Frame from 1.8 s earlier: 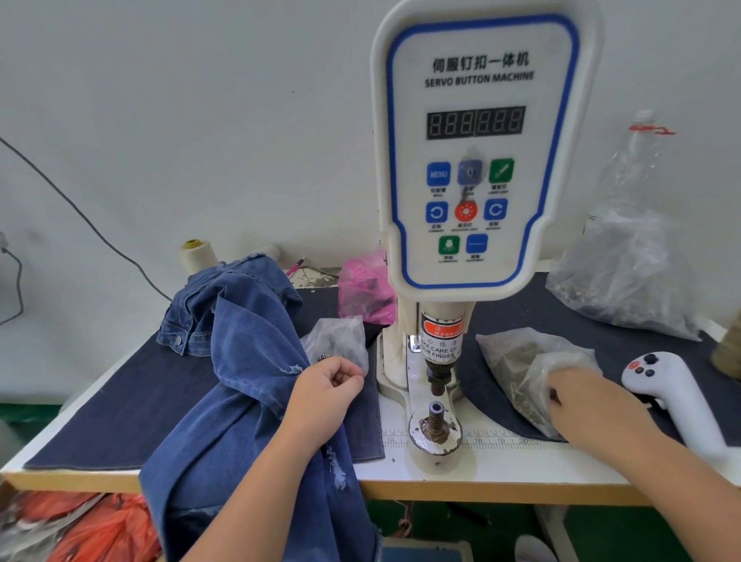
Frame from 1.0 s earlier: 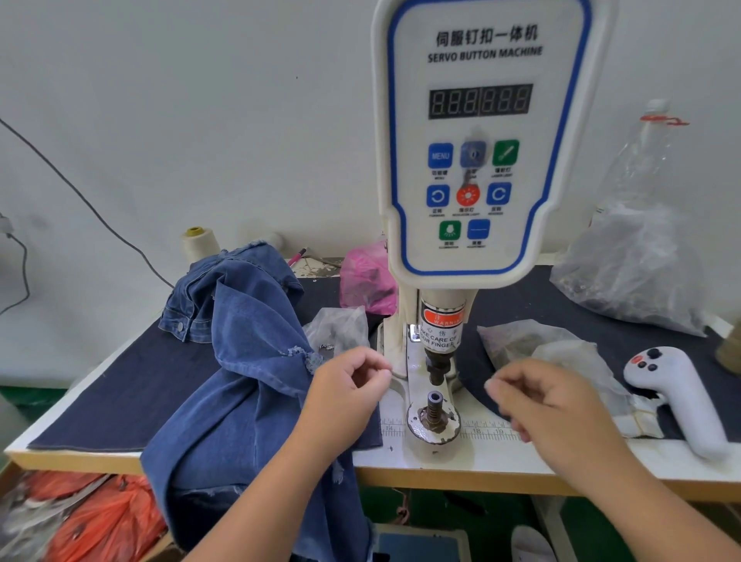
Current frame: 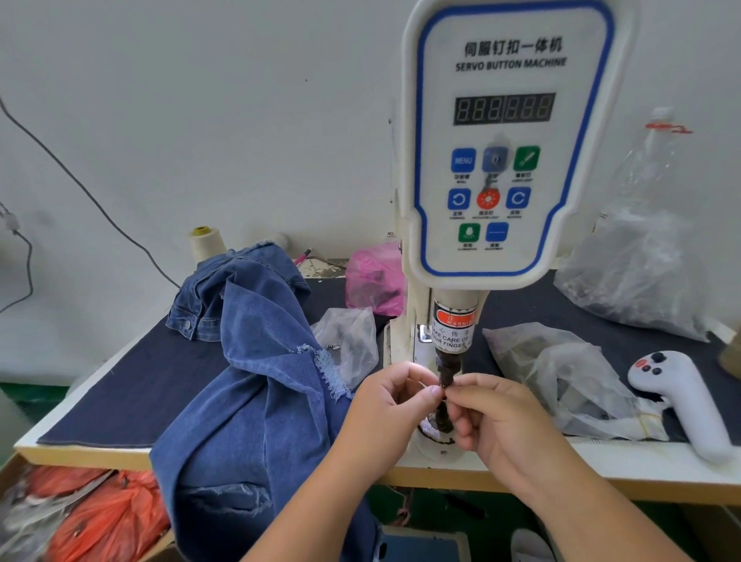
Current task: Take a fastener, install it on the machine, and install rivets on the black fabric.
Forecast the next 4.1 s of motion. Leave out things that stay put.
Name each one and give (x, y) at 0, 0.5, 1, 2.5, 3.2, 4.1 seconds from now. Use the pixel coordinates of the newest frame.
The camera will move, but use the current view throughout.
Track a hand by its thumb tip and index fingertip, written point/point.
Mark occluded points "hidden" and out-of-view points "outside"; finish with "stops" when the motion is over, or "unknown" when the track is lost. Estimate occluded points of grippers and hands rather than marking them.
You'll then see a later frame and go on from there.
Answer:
blue ripped jeans with black fabric patch: (257, 402) (257, 402) (259, 412) (315, 427) (309, 427) (326, 436)
left hand: (436, 388)/(441, 388) (412, 410)/(420, 414) (348, 498)/(354, 490) (403, 415)/(389, 421) (310, 439)/(346, 365) (372, 380)/(391, 370)
right hand: (444, 392)/(438, 397) (448, 395)/(431, 393) (456, 408)/(431, 385) (474, 457)/(482, 418) (493, 426)/(500, 443) (548, 414)/(530, 406)

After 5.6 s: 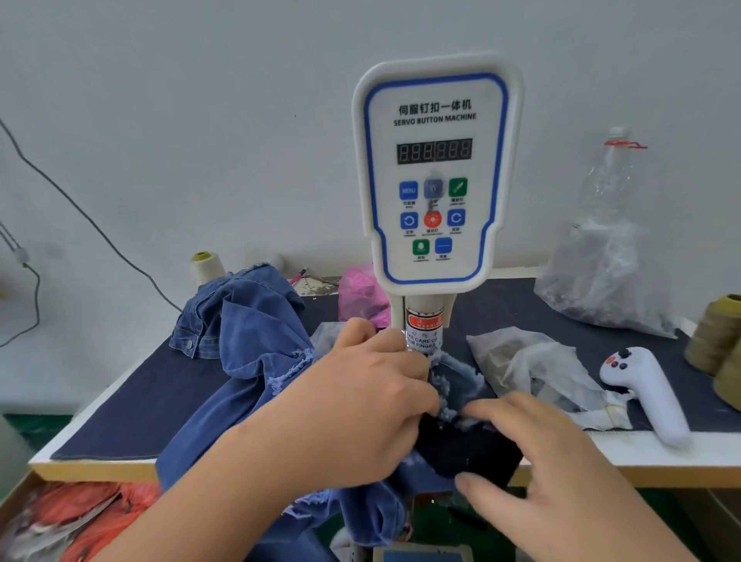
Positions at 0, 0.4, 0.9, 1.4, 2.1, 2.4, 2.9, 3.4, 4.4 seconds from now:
blue ripped jeans with black fabric patch: (272, 406) (276, 410) (277, 405) (275, 404) (276, 398) (271, 396) (283, 395) (299, 399) (278, 414)
left hand: (418, 414)/(423, 429) (419, 367)/(428, 378) (454, 456)/(480, 452) (453, 494)/(481, 469) (444, 434)/(435, 431) (439, 427)/(425, 422) (448, 449)/(414, 438) (413, 452)/(388, 434) (426, 453)/(383, 451)
right hand: (441, 474)/(440, 415) (459, 450)/(451, 403) (462, 487)/(485, 495) (467, 488)/(493, 502) (514, 532)/(467, 461) (484, 481)/(486, 456) (488, 432)/(498, 444) (477, 489)/(483, 453) (444, 440)/(435, 427)

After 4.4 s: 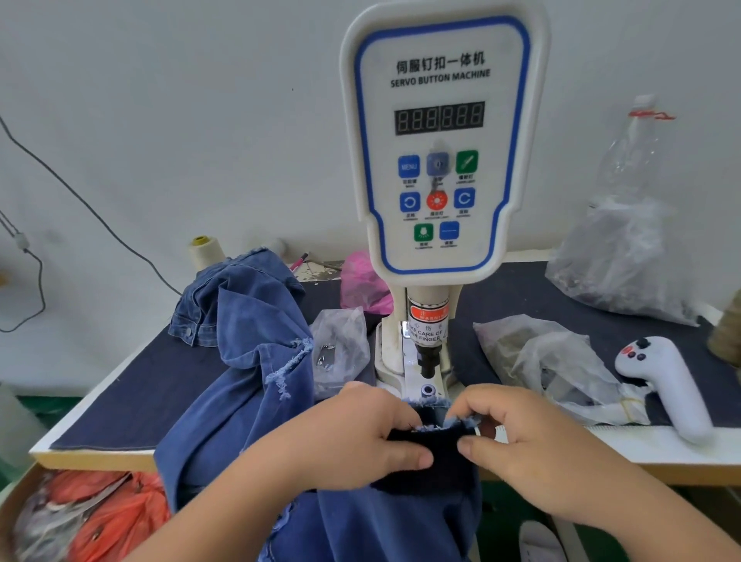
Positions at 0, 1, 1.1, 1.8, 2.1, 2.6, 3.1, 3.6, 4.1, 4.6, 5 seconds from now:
left hand: (430, 452)/(384, 450) (406, 391)/(388, 421) (406, 390)/(389, 423) (401, 390)/(389, 415) (401, 392)/(385, 413) (399, 393)/(364, 404) (407, 402)/(398, 418) (407, 399)/(396, 417) (401, 391)/(392, 410) (400, 386)/(405, 404) (401, 388)/(404, 406)
right hand: (449, 439)/(440, 427) (445, 398)/(452, 409) (446, 400)/(450, 411) (446, 394)/(457, 407) (447, 394)/(458, 405) (441, 384)/(436, 403) (429, 398)/(453, 413) (437, 399)/(450, 411) (438, 395)/(448, 408) (440, 389)/(447, 407) (438, 388)/(443, 406)

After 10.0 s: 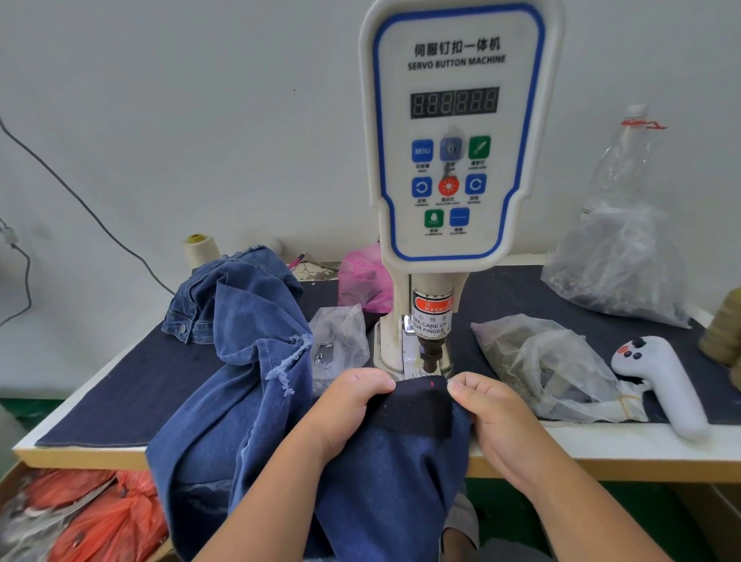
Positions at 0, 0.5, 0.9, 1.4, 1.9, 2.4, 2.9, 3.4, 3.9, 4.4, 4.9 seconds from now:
blue ripped jeans with black fabric patch: (279, 409) (279, 410) (280, 410) (279, 409) (279, 409) (279, 410) (279, 409) (279, 409) (279, 410) (275, 414) (268, 421)
small metal rivet cap: hidden hidden hidden hidden hidden hidden hidden (429, 385) (429, 396) (341, 404) (214, 326)
left hand: (397, 386)/(396, 403) (397, 385)/(396, 403) (397, 384)/(399, 401) (397, 384)/(397, 401) (397, 385)/(398, 401) (397, 387)/(395, 402) (398, 387)/(400, 402) (396, 386)/(396, 402) (396, 393)/(375, 414) (335, 459)/(299, 444) (211, 342)/(203, 345)
right hand: (445, 386)/(440, 406) (445, 385)/(437, 405) (446, 386)/(437, 405) (445, 387)/(440, 406) (445, 386)/(437, 404) (446, 386)/(441, 403) (445, 386)/(440, 404) (445, 386)/(439, 403) (442, 402)/(448, 425) (352, 548)/(352, 526) (364, 488)/(377, 470)

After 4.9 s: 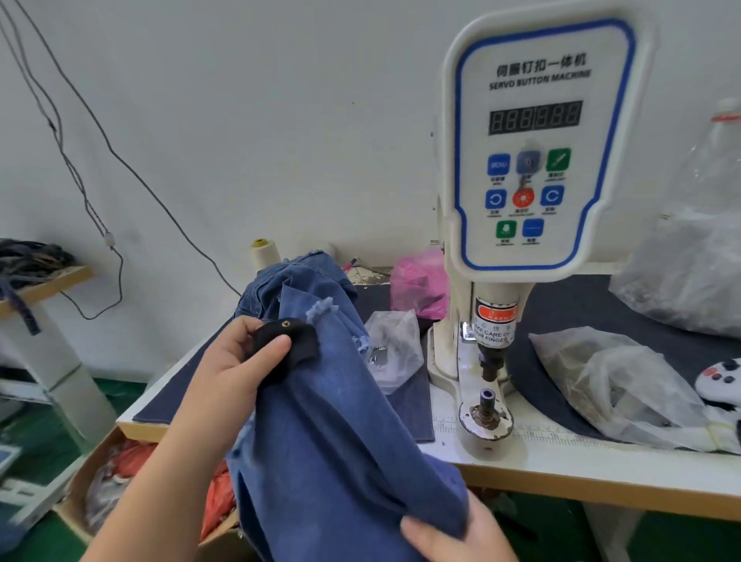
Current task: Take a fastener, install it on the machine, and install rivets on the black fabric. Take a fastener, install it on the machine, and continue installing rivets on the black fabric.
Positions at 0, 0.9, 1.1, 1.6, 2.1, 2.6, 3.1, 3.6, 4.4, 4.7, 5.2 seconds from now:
blue ripped jeans with black fabric patch: (324, 417) (325, 425) (316, 399) stops
left hand: (287, 340)/(278, 341) (332, 415)/(373, 384) (387, 369)/(406, 367) (373, 344)/(377, 341) (367, 342)/(367, 332) (367, 349)/(365, 335) (376, 331)/(372, 324) (480, 386)/(479, 406) (480, 388)/(477, 404) (445, 373)/(438, 385) (413, 363)/(408, 375)
right hand: (419, 490)/(430, 474) (501, 547)/(492, 518) (491, 528)/(492, 525) (563, 436)/(555, 431) (563, 438)/(555, 426) (563, 440)/(558, 436) (564, 438)/(559, 434) (562, 437)/(558, 436) (562, 434)/(558, 432) (615, 405)/(602, 406) (624, 399)/(629, 415)

